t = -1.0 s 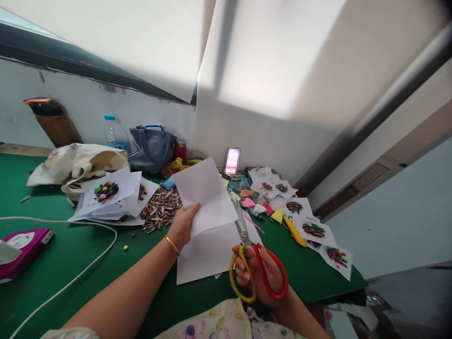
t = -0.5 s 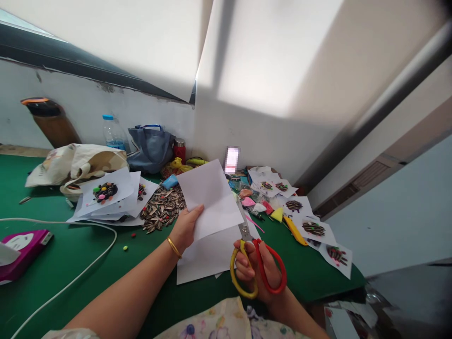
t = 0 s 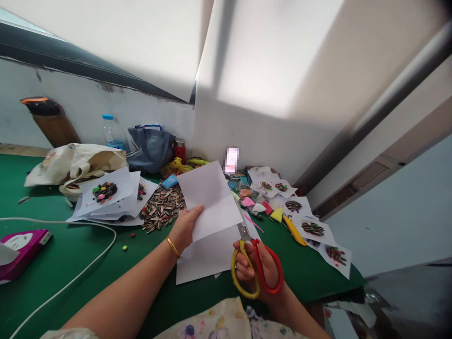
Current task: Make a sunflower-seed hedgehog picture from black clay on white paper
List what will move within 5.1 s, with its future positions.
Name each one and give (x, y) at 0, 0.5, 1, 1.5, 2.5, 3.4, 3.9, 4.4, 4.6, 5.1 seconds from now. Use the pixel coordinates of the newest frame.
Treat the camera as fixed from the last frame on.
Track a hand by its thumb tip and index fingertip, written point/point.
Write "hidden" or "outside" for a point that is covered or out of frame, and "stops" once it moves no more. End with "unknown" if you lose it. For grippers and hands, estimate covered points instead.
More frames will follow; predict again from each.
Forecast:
red and yellow handled scissors: (248, 245) (248, 245) (248, 245) (249, 243) (251, 241) (254, 242) (255, 239) (258, 236) (258, 235) (260, 231)
folded white paper sheet: (210, 200) (212, 201) (212, 201) (215, 205) (217, 207) (221, 210) (223, 211) (226, 216) (227, 217) (229, 220)
left hand: (205, 208)/(205, 204) (207, 208)/(207, 204) (207, 208)/(206, 204) (210, 210)/(210, 206) (212, 212)/(212, 207) (212, 211)/(214, 211) (212, 211)/(215, 212) (217, 214)/(218, 218) (218, 216)/(218, 220) (220, 218)/(220, 224)
right hand: (256, 241)/(237, 245) (259, 242)/(236, 246) (260, 241)/(237, 244) (262, 240)/(237, 243) (260, 238)/(241, 243) (263, 239)/(249, 249) (263, 235)/(251, 247) (267, 234)/(253, 247) (267, 231)/(252, 246) (270, 228)/(248, 235)

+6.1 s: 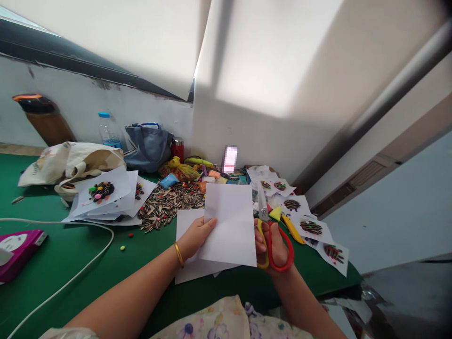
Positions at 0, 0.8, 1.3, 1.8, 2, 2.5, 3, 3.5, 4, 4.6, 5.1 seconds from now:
red and yellow handled scissors: (266, 224) (273, 245) (280, 246) stops
folded white paper sheet: (229, 223) (221, 211) (227, 222) (223, 238) (241, 227) (251, 216) (228, 219) (226, 209) (230, 211) (226, 218) (225, 220)
flat white paper sheet: hidden hidden hidden hidden (208, 250) (208, 263) stops
left hand: (219, 220)/(220, 224) (211, 212)/(214, 213) (216, 217)/(218, 218) (214, 216)/(212, 222) (210, 217)/(204, 224) (219, 240)/(216, 236) (212, 217)/(218, 213) (215, 220)/(215, 211) (211, 212)/(208, 215) (209, 211)/(206, 214) (210, 210)/(206, 201)
right hand: (272, 222)/(258, 229) (279, 247)/(268, 233) (248, 226)/(238, 220) (244, 225)/(250, 210) (261, 217)/(268, 205) (269, 215)/(275, 205) (253, 208)/(264, 189) (253, 215)/(249, 214) (267, 207)/(253, 195) (249, 210)/(240, 204) (238, 218)/(240, 211)

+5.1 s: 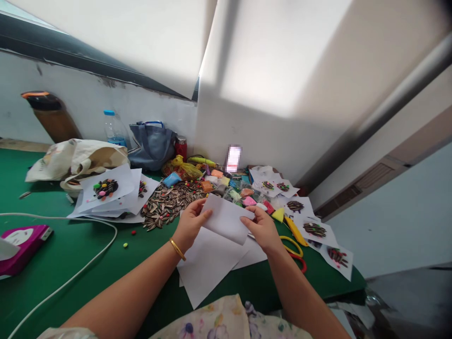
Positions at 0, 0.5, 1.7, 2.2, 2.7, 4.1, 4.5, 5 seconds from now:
folded white paper sheet: (227, 219) (227, 220) (227, 221) (226, 234) (229, 232) (224, 230) (223, 231) (221, 235)
left hand: (213, 210)/(209, 200) (213, 211)/(212, 208) (212, 210)/(212, 208) (214, 218)/(215, 218) (220, 214)/(216, 205) (219, 227)/(217, 218) (215, 221)/(210, 222) (212, 217)/(208, 220)
right hand: (241, 218)/(243, 211) (242, 218)/(243, 212) (241, 218)/(242, 216) (231, 228)/(231, 230) (234, 224)/(235, 228) (231, 226)/(229, 227) (229, 226)/(228, 228) (227, 228)/(227, 230)

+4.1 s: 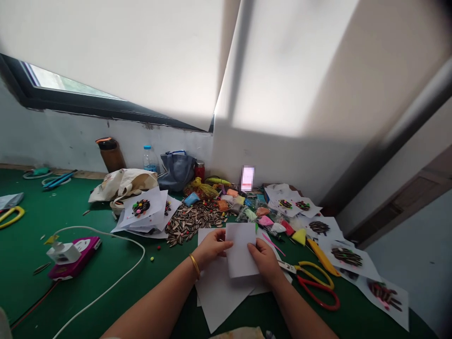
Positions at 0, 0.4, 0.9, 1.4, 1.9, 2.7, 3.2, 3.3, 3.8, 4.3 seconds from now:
folded white paper sheet: (242, 249) (240, 250) (238, 254) (239, 253) (245, 245) (246, 242) (240, 246) (238, 243) (245, 256) (258, 249)
left hand: (235, 244)/(234, 236) (232, 238)/(227, 239) (228, 234)/(225, 237) (225, 229)/(222, 231) (237, 244)/(234, 252) (238, 243)/(236, 249) (231, 235)/(233, 238) (230, 235)/(232, 239) (238, 256)/(237, 265) (226, 240)/(231, 243)
right hand: (248, 244)/(246, 246) (246, 245)/(245, 247) (244, 247)/(244, 250) (244, 248)/(246, 252) (250, 242)/(248, 242) (255, 239)/(251, 239) (247, 245)/(242, 242) (248, 244)/(245, 237) (243, 251)/(244, 256) (273, 239)/(269, 242)

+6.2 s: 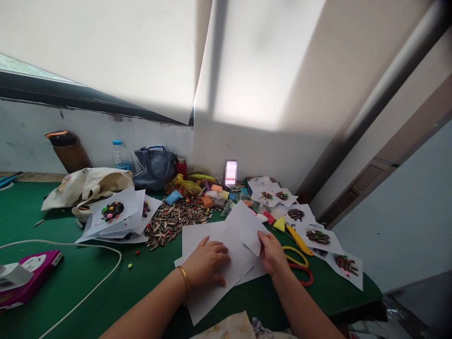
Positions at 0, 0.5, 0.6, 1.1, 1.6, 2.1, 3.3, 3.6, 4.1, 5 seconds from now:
red and yellow handled scissors: (289, 260) (289, 260) (289, 260) (283, 262) (274, 260) (229, 275) (226, 265) hidden hidden hidden
folded white paper sheet: (246, 227) (214, 232) (207, 228) (204, 222) (200, 220) (196, 218) (199, 220) (199, 219) (199, 219) (208, 224)
left hand: (226, 287)/(233, 264) (214, 232)/(215, 228) (210, 228)/(208, 223) (203, 223)/(201, 218) (200, 221)/(199, 217) (194, 219)/(192, 215) (198, 220)/(196, 215) (198, 219)/(197, 214) (198, 218)/(196, 212) (206, 224)/(205, 215)
right hand: (257, 230)/(259, 232) (245, 247)/(239, 241) (261, 250)/(253, 240) (301, 273)/(280, 251) (277, 272)/(269, 252) (250, 278)/(231, 276) (246, 263)/(229, 267) (247, 259)/(227, 266) (249, 254)/(229, 267) (252, 253)/(232, 263)

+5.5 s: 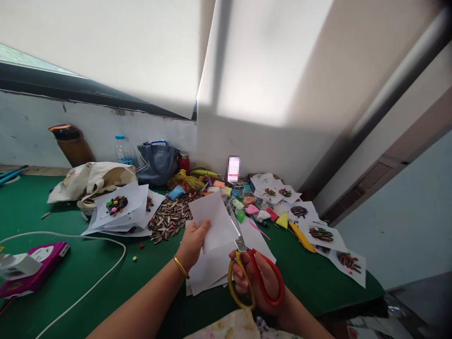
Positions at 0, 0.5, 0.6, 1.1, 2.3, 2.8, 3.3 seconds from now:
red and yellow handled scissors: (243, 251) (244, 252) (244, 251) (247, 250) (249, 247) (250, 246) (271, 246)
folded white paper sheet: (213, 221) (215, 223) (218, 226) (218, 226) (223, 231) (226, 234) (221, 231)
left hand: (210, 220)/(210, 214) (213, 222)/(212, 219) (214, 223)/(214, 219) (214, 223)/(214, 219) (221, 229)/(222, 225) (224, 231)/(224, 229) (220, 228)/(219, 225)
right hand: (253, 249)/(233, 256) (255, 250)/(234, 258) (254, 249)/(233, 256) (256, 246)/(235, 255) (260, 242)/(248, 257) (259, 240)/(248, 254) (267, 252)/(266, 240)

